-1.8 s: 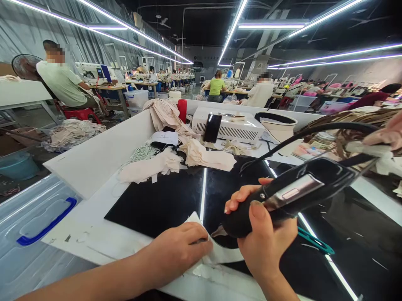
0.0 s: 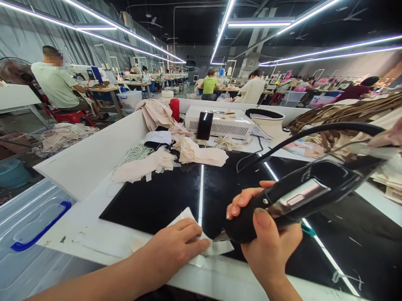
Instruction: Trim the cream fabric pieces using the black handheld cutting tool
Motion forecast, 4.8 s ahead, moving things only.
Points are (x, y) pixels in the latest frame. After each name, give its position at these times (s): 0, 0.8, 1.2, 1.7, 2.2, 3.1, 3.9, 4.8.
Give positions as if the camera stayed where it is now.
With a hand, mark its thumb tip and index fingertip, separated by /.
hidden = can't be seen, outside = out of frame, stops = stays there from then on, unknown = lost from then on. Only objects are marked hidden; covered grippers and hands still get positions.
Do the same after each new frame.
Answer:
black handheld cutting tool: (292, 198) (279, 196) (266, 194) (284, 165) (330, 163) stops
cream fabric piece: (204, 242) (203, 242) (202, 241) (202, 233) (199, 183) (201, 156) (203, 155) hidden
cream fabric piece: hidden hidden hidden hidden hidden hidden (151, 168) (169, 199)
left hand: (199, 248)/(209, 246) (199, 246)/(209, 246) (197, 245)/(207, 246) (195, 223)/(193, 227) (199, 155)/(201, 153) (187, 145)/(184, 143) (165, 161)/(163, 156) (185, 176)/(176, 190)
right hand: (252, 202)/(263, 186) (242, 197)/(253, 183) (235, 192)/(246, 179) (261, 203)/(284, 184) unknown

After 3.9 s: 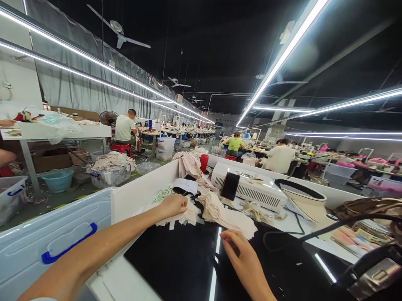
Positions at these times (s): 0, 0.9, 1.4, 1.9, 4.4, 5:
black handheld cutting tool: (374, 276) (374, 276) (374, 276) (374, 276) hidden (400, 300)
cream fabric piece: (175, 212) (194, 257) (187, 245) (192, 264) hidden (211, 284)
left hand: (190, 209)/(188, 204) (213, 236)/(202, 249) (210, 224)/(192, 232) (218, 240)/(203, 253) unknown
right hand: (224, 239)/(220, 238) (206, 262)/(195, 264) (224, 281)/(213, 275) (227, 287)/(227, 260) unknown

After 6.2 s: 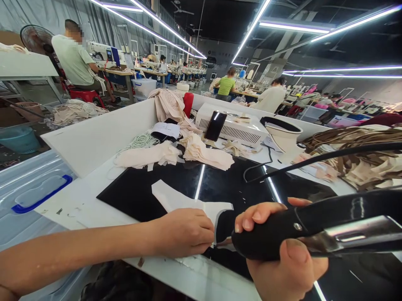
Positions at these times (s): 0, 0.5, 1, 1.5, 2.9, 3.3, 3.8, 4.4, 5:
black handheld cutting tool: (320, 230) (312, 228) (305, 230) (296, 230) (310, 224) (308, 224) (309, 226) (323, 238) (329, 195)
cream fabric piece: (187, 205) (186, 203) (187, 203) (186, 203) (185, 203) (186, 203) (185, 203) (186, 203) (197, 232)
left hand: (212, 242)/(207, 247) (213, 239)/(208, 243) (212, 235)/(213, 243) (204, 234)/(214, 245) (202, 237)/(212, 247) (202, 237)/(213, 248) (201, 236)/(214, 248) (199, 235)/(212, 248) (204, 224)/(217, 230)
right hand: (287, 229)/(291, 202) (277, 229)/(285, 203) (280, 232)/(286, 205) (281, 230)/(288, 203) (277, 222)/(287, 200) (271, 219)/(284, 200) (272, 223)/(282, 200) (278, 238)/(289, 212) (291, 186)/(309, 179)

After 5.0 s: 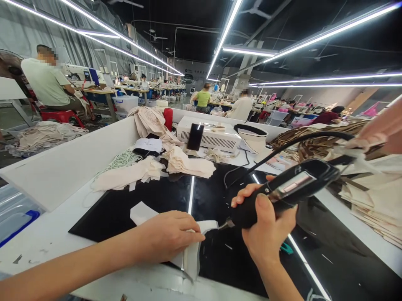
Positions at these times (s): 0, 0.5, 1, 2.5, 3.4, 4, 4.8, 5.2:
black handheld cutting tool: (283, 192) (268, 184) (266, 185) (270, 192) (270, 187) (267, 187) (267, 189) (266, 185)
cream fabric piece: (185, 249) (176, 251) (177, 252) (180, 253) (182, 251) (164, 226) (161, 223) (161, 224)
left hand: (191, 239)/(205, 242) (207, 237)/(211, 228) (206, 234)/(208, 229) (198, 229)/(200, 234) (196, 229)/(196, 230) (203, 231)/(212, 233) (196, 231)/(201, 235) (196, 230)/(201, 235)
right hand: (254, 189)/(268, 180) (247, 182)/(259, 171) (245, 183)/(256, 173) (246, 191)/(259, 181) (246, 186)/(261, 177) (242, 187)/(257, 178) (242, 188)/(256, 179) (241, 184)/(256, 176)

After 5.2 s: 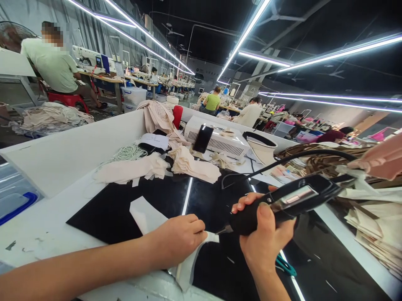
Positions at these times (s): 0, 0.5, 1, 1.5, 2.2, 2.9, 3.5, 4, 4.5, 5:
black handheld cutting tool: (284, 202) (270, 200) (278, 202) (278, 203) (278, 209) (283, 214) (292, 232) (294, 238) (295, 236) (269, 211)
left hand: (196, 236)/(201, 241) (199, 237)/(201, 241) (200, 236)/(199, 243) (200, 236)/(201, 242) (198, 237)/(203, 241) (193, 233)/(201, 236) (175, 242)/(191, 246) (181, 243)/(187, 250) (198, 289)/(202, 249) (201, 294)/(203, 250)
right hand: (256, 198)/(272, 191) (247, 195)/(261, 188) (254, 197)/(268, 190) (252, 197)/(267, 191) (253, 203)/(265, 194) (255, 206)/(271, 198) (257, 222)/(276, 211) (255, 227)/(275, 216) (258, 225)/(275, 213) (241, 206)/(256, 196)

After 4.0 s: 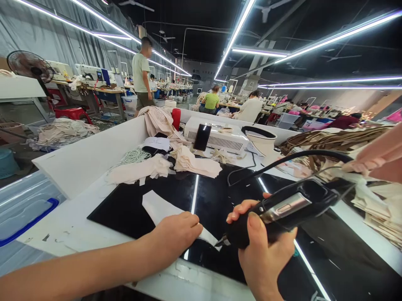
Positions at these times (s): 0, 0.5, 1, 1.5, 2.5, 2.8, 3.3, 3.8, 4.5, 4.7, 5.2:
black handheld cutting tool: (281, 212) (280, 210) (260, 193) (251, 188) (256, 195) (248, 189) (245, 187) (244, 186) (269, 180) (268, 187) (292, 213)
cream fabric piece: (171, 214) (173, 215) (173, 216) (173, 217) (176, 219) (176, 217) (176, 216) (176, 217) (186, 224) (189, 225) (201, 238)
left hand: (188, 233)/(194, 239) (206, 274)/(208, 238) (210, 279)/(209, 239) (210, 279)/(209, 239) (202, 274)/(201, 240) (201, 275)/(202, 241) (201, 273)/(202, 242) (201, 274)/(202, 242) (177, 221)/(184, 229) (184, 227)/(186, 228) (193, 230)/(190, 231)
right hand: (247, 207)/(265, 197) (249, 204)/(265, 194) (235, 191)/(249, 182) (230, 186)/(243, 177) (229, 191)/(246, 182) (224, 187)/(241, 179) (222, 184)/(238, 176) (220, 184)/(236, 176) (240, 183)/(251, 172) (248, 186)/(258, 171) (266, 209)/(269, 195)

